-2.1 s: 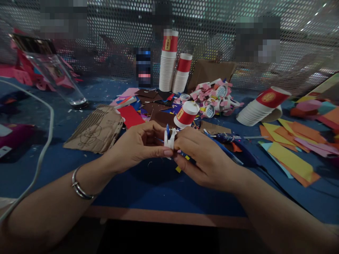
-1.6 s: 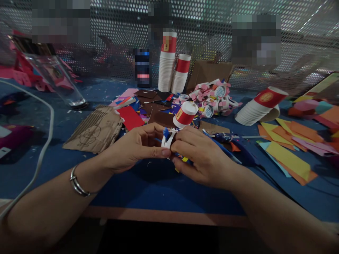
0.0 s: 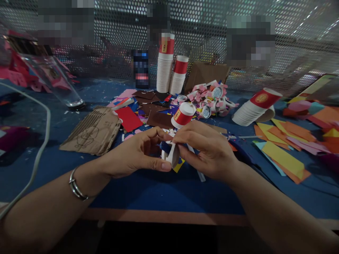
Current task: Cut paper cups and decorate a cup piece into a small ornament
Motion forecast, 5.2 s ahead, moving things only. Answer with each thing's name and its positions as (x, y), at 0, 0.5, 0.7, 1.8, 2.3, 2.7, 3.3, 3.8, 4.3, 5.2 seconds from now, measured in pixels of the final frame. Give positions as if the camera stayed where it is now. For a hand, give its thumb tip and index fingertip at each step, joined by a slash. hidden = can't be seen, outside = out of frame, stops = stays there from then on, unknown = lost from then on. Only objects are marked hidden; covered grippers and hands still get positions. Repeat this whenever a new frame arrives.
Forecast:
white cup-bottom ornament with blue paper: (171, 155) (171, 154) (171, 154) (172, 149) (167, 140) (167, 144) (168, 142) (168, 142) (168, 145) (157, 129)
left hand: (175, 169)/(172, 145) (176, 167)/(172, 145) (175, 167)/(173, 145) (175, 159)/(178, 139) (173, 149)/(171, 137) (170, 144)/(163, 143) (174, 146)/(159, 147) (175, 146)/(160, 148) (177, 150)/(164, 150) (160, 127)/(159, 127)
right hand: (180, 144)/(172, 146) (181, 145)/(170, 146) (180, 145)/(169, 146) (175, 141)/(175, 144) (175, 139)/(171, 139) (173, 141)/(169, 141) (175, 143)/(171, 141) (174, 145)/(170, 146) (172, 145)/(175, 142) (170, 139)/(173, 134)

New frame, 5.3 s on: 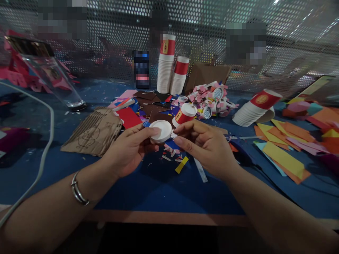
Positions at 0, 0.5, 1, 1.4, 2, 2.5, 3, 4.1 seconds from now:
white cup-bottom ornament with blue paper: (160, 131) (160, 132) (159, 134) (160, 136) (162, 141) (162, 144) (167, 142) (168, 141)
left hand: (164, 129)/(163, 128) (160, 128)/(162, 128) (163, 128)/(162, 131) (166, 132)/(163, 133) (170, 137)/(164, 139) (174, 135)/(165, 143) (177, 137)/(167, 146) (178, 143)/(167, 149)
right hand: (173, 140)/(174, 134) (169, 145)/(174, 139) (179, 138)/(179, 136) (179, 137)/(180, 137) (172, 149)/(167, 149) (170, 153)/(169, 155) (174, 150)/(176, 154) (175, 155)/(178, 160)

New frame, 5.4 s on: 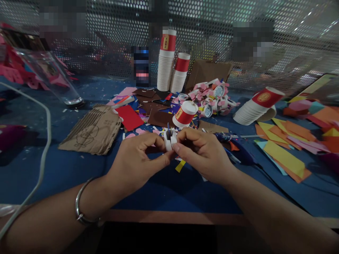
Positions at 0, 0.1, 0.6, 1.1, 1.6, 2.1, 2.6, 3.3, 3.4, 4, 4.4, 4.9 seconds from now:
white cup-bottom ornament with blue paper: (170, 140) (170, 140) (171, 140) (172, 141) (172, 141) (173, 141) (172, 142) (172, 144) (172, 144) (173, 143) stops
left hand: (173, 151)/(165, 157) (172, 150)/(166, 156) (173, 150)/(167, 155) (172, 152)/(169, 158) (172, 150)/(166, 157) (179, 152)/(170, 139) (176, 154)/(170, 143) (175, 154)/(170, 147) (174, 154)/(170, 147) (175, 148)/(169, 139) (179, 147)/(177, 134) (177, 145)/(176, 133)
right hand: (175, 146)/(183, 153) (175, 145)/(184, 153) (175, 144)/(184, 153) (176, 145)/(186, 153) (177, 144)/(185, 154) (176, 145)/(185, 153) (176, 148)/(183, 155) (174, 149)/(180, 156) (174, 149)/(178, 156) (175, 145)/(184, 155) (177, 140)/(184, 153) (176, 137)/(183, 153)

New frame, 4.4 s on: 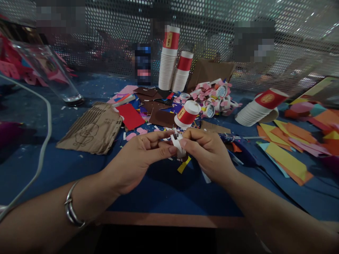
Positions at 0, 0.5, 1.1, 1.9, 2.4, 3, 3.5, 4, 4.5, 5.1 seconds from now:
white cup-bottom ornament with blue paper: (179, 146) (178, 145) (172, 148) (163, 140) (167, 138) (167, 139) (157, 127) (158, 127) (147, 118) (143, 111)
left hand: (182, 147)/(180, 134) (180, 146)/(179, 133) (180, 135)/(180, 141) (171, 136)/(172, 126) (175, 134)/(168, 114) (174, 139)/(170, 135) (162, 121)/(149, 120) (167, 125)/(157, 128) (153, 113)/(149, 111) (155, 115)/(147, 105)
right hand: (180, 141)/(187, 154) (179, 137)/(186, 154) (171, 144)/(177, 156) (178, 134)/(178, 137) (175, 136)/(176, 134) (174, 139)/(176, 137) (170, 142)/(173, 146) (171, 143)/(175, 148) (181, 129)/(183, 137) (199, 118)/(199, 123)

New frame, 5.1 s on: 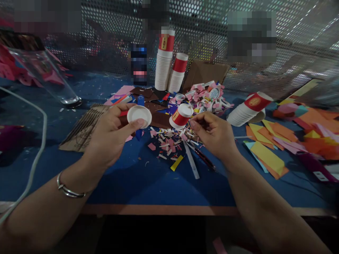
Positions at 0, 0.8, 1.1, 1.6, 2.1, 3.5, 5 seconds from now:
white cup-bottom ornament with blue paper: (139, 117) (149, 129) (156, 133) (163, 147) (165, 158) (165, 155) (166, 154)
blue hot glue gun: (223, 143) (223, 143) (226, 142) hidden hidden (218, 139) (219, 140)
left hand: (150, 121)/(143, 111) (157, 127)/(151, 121) (162, 137)/(160, 129) (167, 153)/(165, 144) (166, 166)/(168, 153) (169, 161)/(163, 153) (174, 161)/(164, 153)
right hand: (191, 122)/(191, 126) (222, 145)/(230, 142) (223, 147)/(233, 140) unknown

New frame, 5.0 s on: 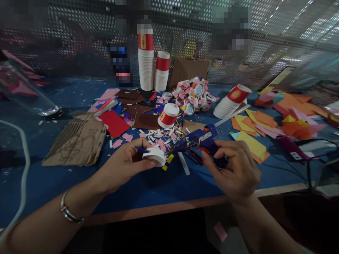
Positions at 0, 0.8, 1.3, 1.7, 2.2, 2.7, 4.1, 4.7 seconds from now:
white cup-bottom ornament with blue paper: (154, 157) (154, 156) (151, 150) (142, 141) (124, 131) (127, 132) (146, 148) (148, 151)
blue hot glue gun: (202, 138) (201, 140) (217, 132) (221, 132) (210, 133) stops
small pink paper cutout: hidden hidden hidden hidden hidden hidden (161, 138) (158, 144)
left hand: (162, 163)/(153, 156) (160, 162)/(151, 157) (156, 154)/(152, 149) (147, 141)/(144, 140) (125, 131)/(119, 130) (127, 131)/(126, 128) (149, 150)/(151, 145) (148, 152)/(149, 150)
right hand: (203, 150)/(213, 160) (205, 150)/(214, 161) (215, 144)/(226, 152) (218, 137)/(228, 141) (197, 138)/(197, 140) (161, 141)/(162, 143) (158, 136)/(158, 131) (157, 142)/(161, 141)

